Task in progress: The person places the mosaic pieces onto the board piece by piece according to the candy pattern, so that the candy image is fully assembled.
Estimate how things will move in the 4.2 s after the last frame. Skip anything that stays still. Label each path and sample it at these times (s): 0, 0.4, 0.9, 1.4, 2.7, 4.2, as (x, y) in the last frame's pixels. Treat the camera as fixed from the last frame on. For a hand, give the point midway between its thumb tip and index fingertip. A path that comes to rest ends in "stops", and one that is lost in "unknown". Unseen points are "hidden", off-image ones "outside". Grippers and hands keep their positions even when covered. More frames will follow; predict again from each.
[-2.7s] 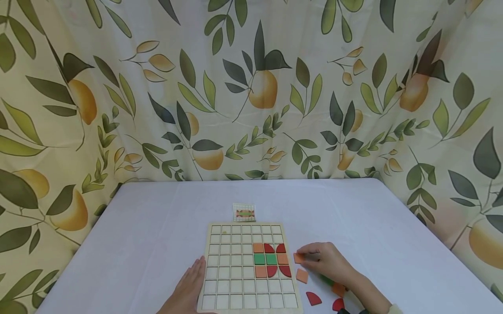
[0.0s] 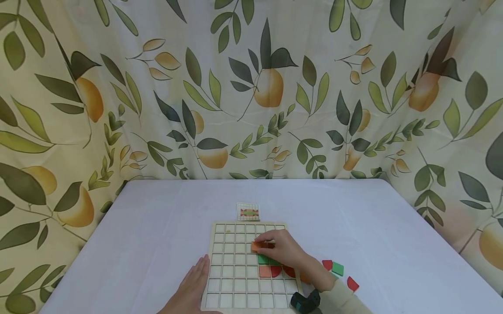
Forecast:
right hand: (263, 246) (260, 246) (259, 248) (258, 249) (312, 252) (346, 269)

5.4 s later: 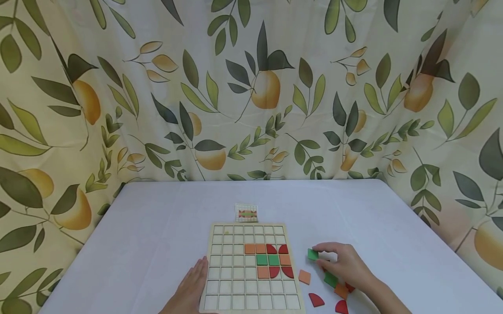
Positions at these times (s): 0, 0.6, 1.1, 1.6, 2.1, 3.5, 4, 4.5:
green square tile: (313, 255) (291, 255) (274, 256) (258, 259) (254, 260) (249, 260) stops
right hand: (321, 255) (298, 257) (282, 256) (267, 258) (263, 260) (258, 261) (259, 259) (276, 256)

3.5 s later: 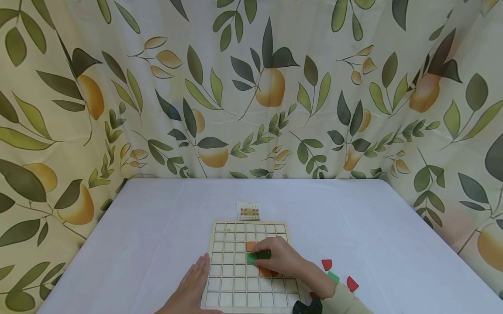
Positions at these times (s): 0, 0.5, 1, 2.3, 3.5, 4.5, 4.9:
orange square tile: hidden hidden hidden (306, 276) (297, 264) (270, 264) (262, 269)
right hand: (260, 259) (261, 258) (278, 255) (313, 271) (304, 264) (277, 265) (269, 269)

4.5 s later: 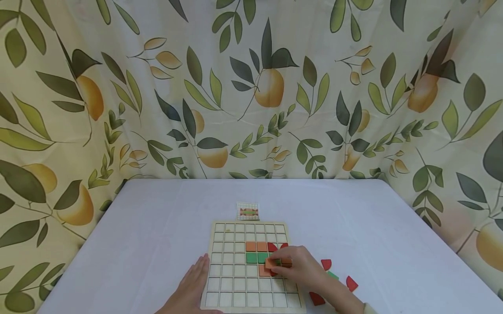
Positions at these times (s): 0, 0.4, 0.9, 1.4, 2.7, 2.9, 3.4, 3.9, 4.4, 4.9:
orange square tile: (270, 263) (262, 269) (255, 272) stops
red quarter-circle tile: (326, 264) (326, 264) (326, 264) (326, 264) (326, 264) (326, 264) (326, 263) (325, 262) (320, 256) (318, 253)
right hand: (276, 265) (268, 269) (262, 273) (259, 272) (308, 260) (315, 259) (332, 264) (329, 263) (325, 257) (322, 254)

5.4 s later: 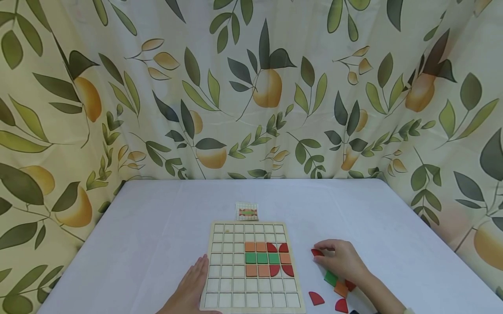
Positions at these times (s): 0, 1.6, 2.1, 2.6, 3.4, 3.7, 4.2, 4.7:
red quarter-circle tile: (317, 252) (287, 245) (270, 245) (260, 244) (247, 245) (243, 245) stops
right hand: (321, 253) (294, 245) (277, 245) (267, 244) (254, 246) (250, 246) stops

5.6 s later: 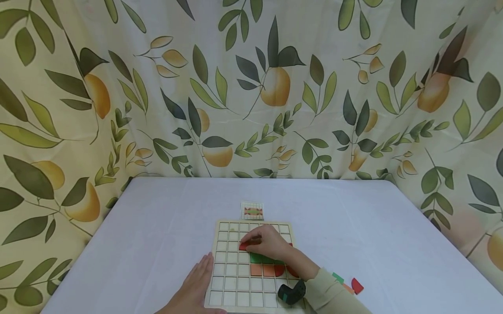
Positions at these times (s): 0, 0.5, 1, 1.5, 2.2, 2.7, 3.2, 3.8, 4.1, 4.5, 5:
green square tile: (338, 277) (338, 277) (338, 277) (338, 277) (338, 277) (338, 277) (338, 277) (338, 279) (335, 276) (332, 274) (313, 266)
right hand: (252, 246) (252, 247) (253, 244) (275, 247) (301, 260) (318, 266) (333, 274) (341, 280) (339, 277) (337, 274) (318, 265)

